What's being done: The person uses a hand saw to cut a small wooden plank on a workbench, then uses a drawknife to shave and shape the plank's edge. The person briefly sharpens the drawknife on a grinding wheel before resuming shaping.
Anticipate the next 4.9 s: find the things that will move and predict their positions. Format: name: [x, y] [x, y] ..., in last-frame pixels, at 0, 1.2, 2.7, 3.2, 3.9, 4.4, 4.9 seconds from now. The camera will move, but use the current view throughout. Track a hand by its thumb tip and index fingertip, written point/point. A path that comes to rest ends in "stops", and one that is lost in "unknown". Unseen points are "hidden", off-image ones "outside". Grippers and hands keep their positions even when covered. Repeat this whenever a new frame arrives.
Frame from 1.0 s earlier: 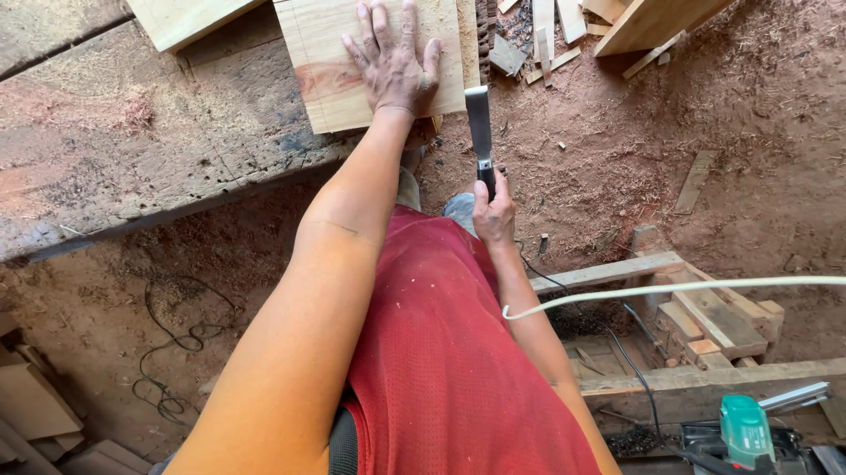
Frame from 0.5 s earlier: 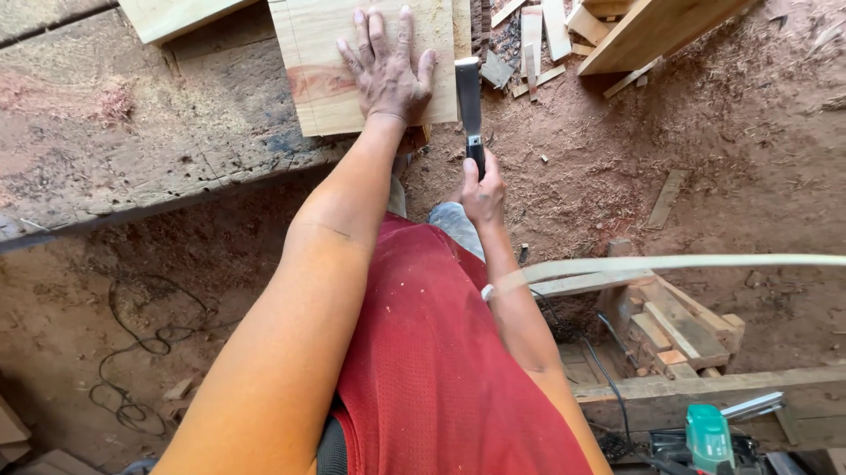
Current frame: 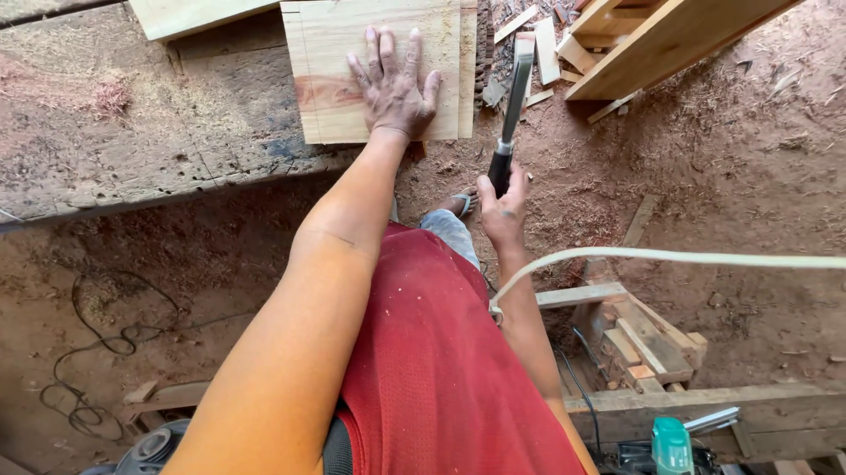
wide chisel with black handle: [510, 121] [493, 114] [539, 225] [510, 412] [508, 451] [516, 423] [549, 435]
left hand: [438, 76]/[417, 31] [431, 76]/[408, 38] [437, 86]/[421, 3] [418, 141]/[398, 51] [440, 157]/[451, 127] [400, 183]/[392, 143] [426, 178]/[420, 149]
right hand: [482, 178]/[503, 162] [485, 162]/[496, 132] [523, 272]/[548, 251] [491, 384]/[481, 383] [491, 437]/[490, 438] [503, 409]/[499, 421] [512, 416]/[515, 428]

